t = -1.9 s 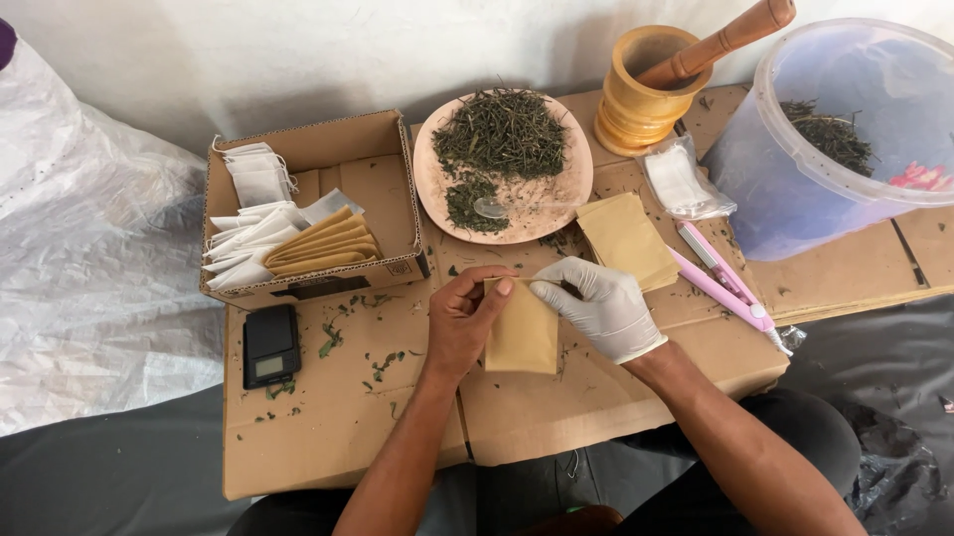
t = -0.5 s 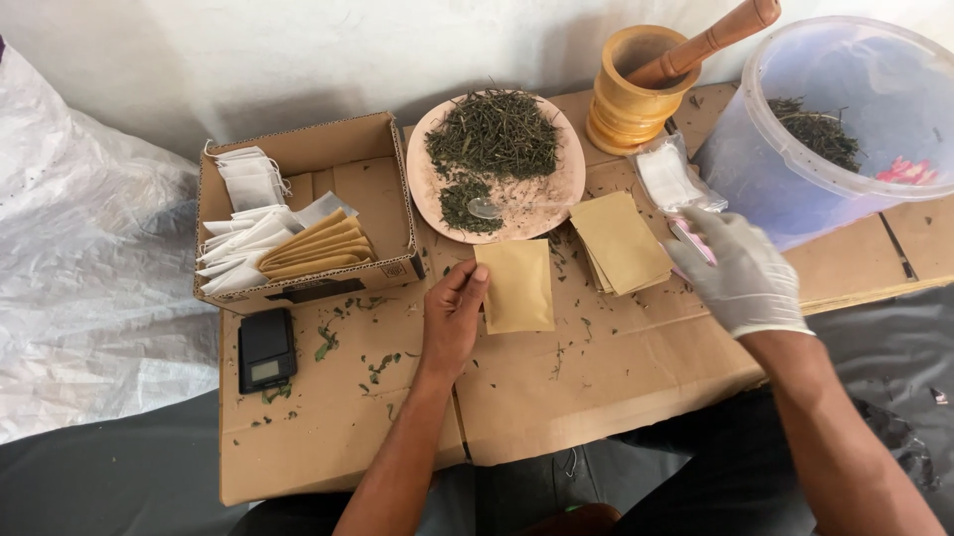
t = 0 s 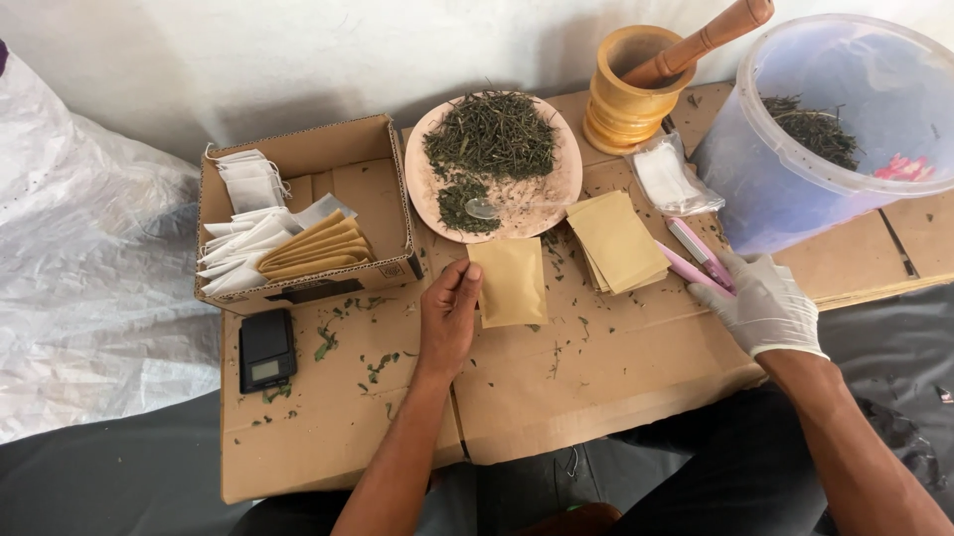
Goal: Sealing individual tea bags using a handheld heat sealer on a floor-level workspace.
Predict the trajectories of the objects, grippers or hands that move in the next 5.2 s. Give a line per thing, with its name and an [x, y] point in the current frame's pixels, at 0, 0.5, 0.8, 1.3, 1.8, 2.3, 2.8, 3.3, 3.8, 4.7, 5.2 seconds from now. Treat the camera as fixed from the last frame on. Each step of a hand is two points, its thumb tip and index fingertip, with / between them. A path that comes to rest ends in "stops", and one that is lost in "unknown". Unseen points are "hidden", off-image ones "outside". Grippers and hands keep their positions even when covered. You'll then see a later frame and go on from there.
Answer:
brown kraft paper sachet: [508, 281] [516, 293] [522, 299] [525, 311] [530, 312] [526, 313] [524, 312] [523, 312] [525, 312] [523, 299] [524, 301]
pink handheld heat sealer: [718, 278] [715, 272] [607, 290] [566, 287] [566, 285] [562, 292] [561, 292] [558, 290] [558, 286] [559, 270] [560, 270]
left hand: [478, 274]/[490, 269] [487, 280]/[498, 273] [492, 281]/[506, 285] [502, 284]/[517, 284] [511, 289]/[520, 277] [522, 299]/[522, 269] [519, 298]/[521, 271] [514, 298]/[518, 270] [519, 294]/[518, 261] [496, 278]/[516, 276] [496, 283]/[516, 282]
right hand: [699, 289]/[719, 269] [711, 309]/[712, 248] [601, 330]/[605, 262] [557, 313]/[561, 271] [561, 309]/[565, 275] [565, 315]/[562, 278] [564, 310]/[561, 276] [561, 308]/[558, 277] [559, 304]/[558, 272] [562, 289]/[558, 255] [561, 289]/[559, 257]

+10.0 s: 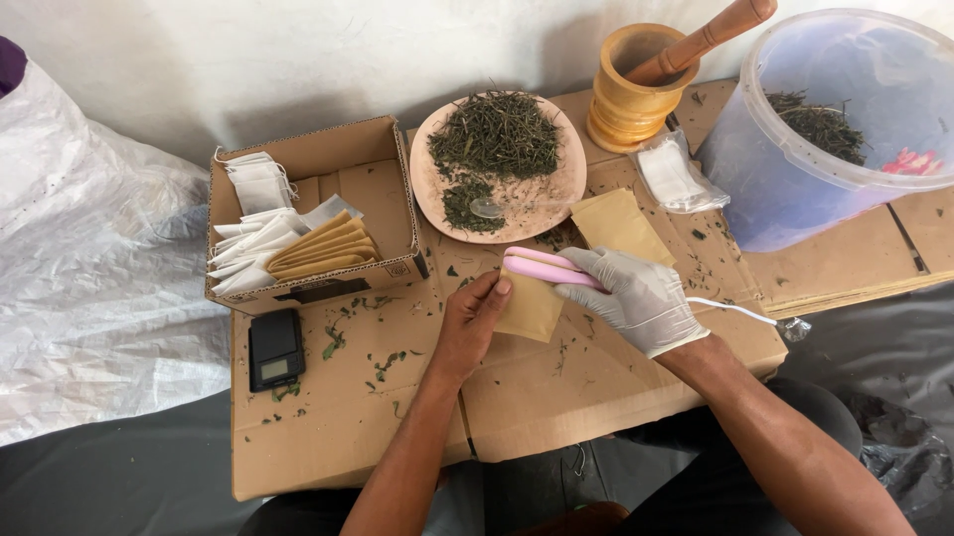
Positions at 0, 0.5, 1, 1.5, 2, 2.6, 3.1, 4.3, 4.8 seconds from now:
brown kraft paper sachet: [529, 301] [529, 300] [530, 296] [515, 283] [515, 282] [516, 283] [514, 281] [502, 271] [518, 259]
pink handheld heat sealer: [565, 270] [566, 269] [580, 266] [743, 232] [737, 266] [720, 270] stops
left hand: [504, 283]/[522, 283] [500, 283]/[520, 283] [500, 282]/[520, 283] [486, 275]/[502, 269] [486, 275]/[501, 266] [487, 273]/[504, 271] [484, 272]/[502, 265] [465, 267]/[488, 267] [497, 273]/[511, 266]
right hand: [565, 291]/[566, 257] [564, 293]/[565, 256] [574, 292]/[575, 239] [732, 265]/[751, 213] [730, 288]/[750, 258] [701, 288]/[717, 254] [697, 285]/[720, 245] [525, 283]/[530, 275] [545, 248]/[551, 245]

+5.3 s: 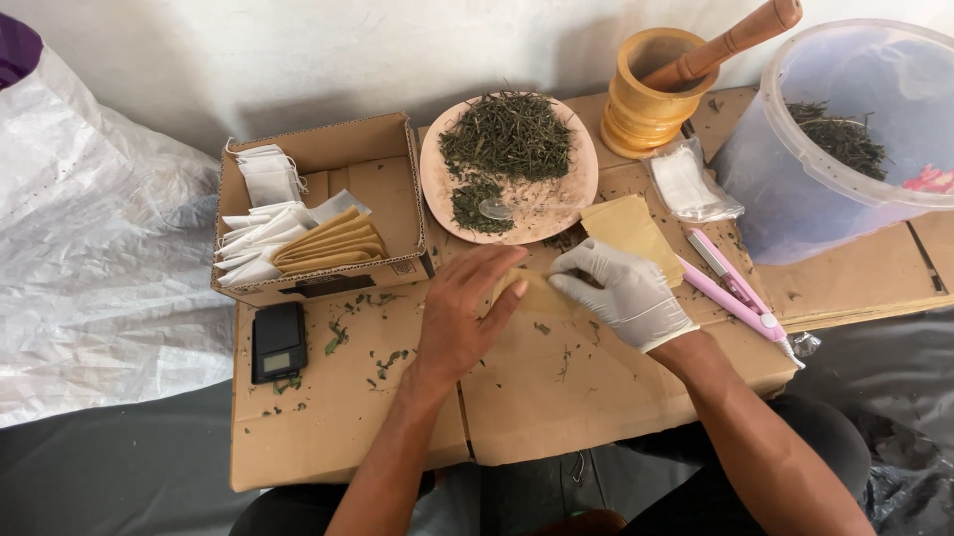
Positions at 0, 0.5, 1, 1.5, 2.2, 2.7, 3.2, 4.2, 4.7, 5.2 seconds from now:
brown kraft paper sachet: [525, 289] [523, 292] [523, 293] [347, 161] [334, 190] [326, 185] [332, 191] [338, 198] [345, 210] [357, 218]
left hand: [523, 281]/[528, 248] [507, 281]/[515, 272] [495, 284]/[507, 275] [302, 158]/[310, 139] [301, 184]/[307, 181] [289, 183]/[294, 172] [295, 187]/[304, 177] [300, 195]/[309, 188] [308, 212]/[319, 207] [321, 227]/[325, 222]
right hand: [557, 284]/[555, 276] [557, 282]/[552, 275] [556, 284]/[552, 277] [584, 286]/[576, 265] [588, 297]/[576, 281] [586, 299]/[575, 281] [583, 290]/[569, 278] [584, 292]/[572, 278] [572, 302]/[557, 289] [520, 299]/[513, 289]

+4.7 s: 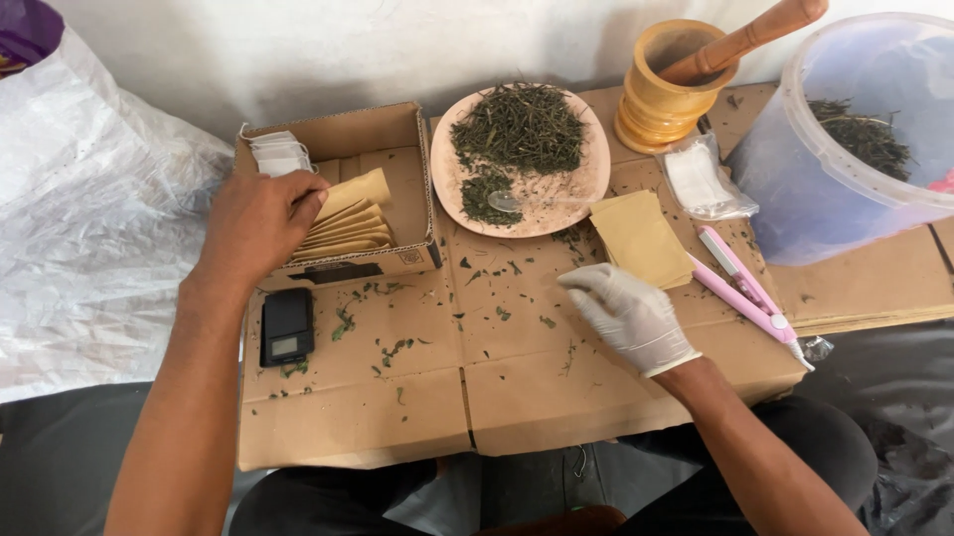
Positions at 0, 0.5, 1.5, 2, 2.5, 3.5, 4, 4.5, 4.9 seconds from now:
left hand: [312, 197]/[322, 192] [325, 213]/[329, 208] [388, 181]/[389, 175] [383, 202]/[371, 213] [403, 221]/[392, 218] [390, 211]/[381, 226] [389, 199]/[386, 202] [367, 210]/[375, 205] [357, 221]/[376, 210]
right hand: [576, 293]/[561, 281] [523, 290]/[516, 279] [525, 280]/[515, 275] stops

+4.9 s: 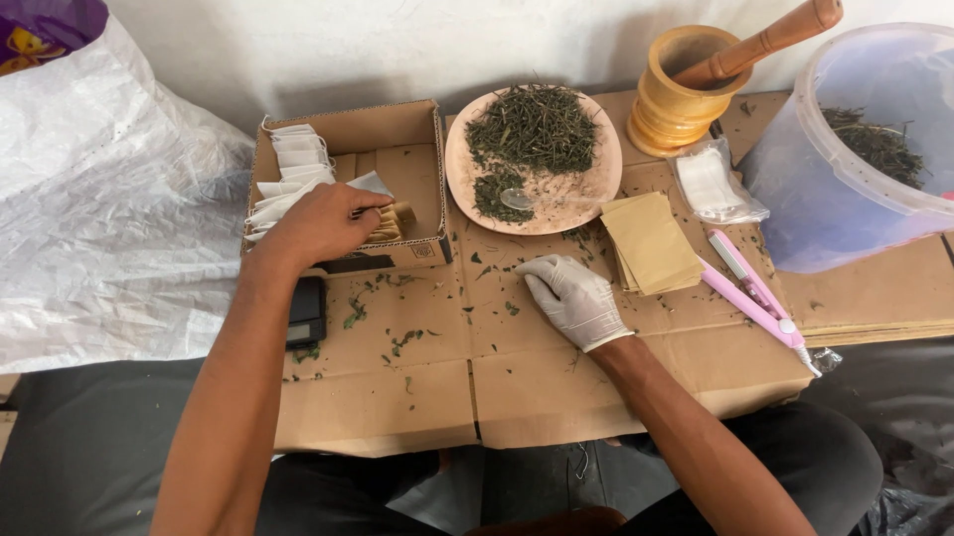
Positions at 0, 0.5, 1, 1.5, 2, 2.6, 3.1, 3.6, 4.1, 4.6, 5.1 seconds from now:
white tea bag: hidden hidden hidden hidden hidden hidden hidden [303, 154] [306, 142] [448, 187] [552, 268]
left hand: [370, 215]/[389, 205] [385, 189]/[372, 213] [405, 190]/[382, 203] [362, 159]/[371, 157] [292, 150]/[312, 132] [305, 176]/[311, 166] [290, 158]/[294, 169] [275, 143]/[281, 140] [287, 134]/[301, 121] [420, 171]/[432, 117] [516, 243]/[507, 214]
right hand: [530, 278]/[521, 273] [530, 278]/[519, 272] [528, 279]/[517, 272] [526, 279]/[517, 272] [527, 280]/[519, 273] [526, 280]/[515, 271] [528, 277]/[515, 273] [525, 278]/[515, 272] [526, 280]/[517, 273] [553, 254]/[544, 234] [568, 268]/[564, 264]

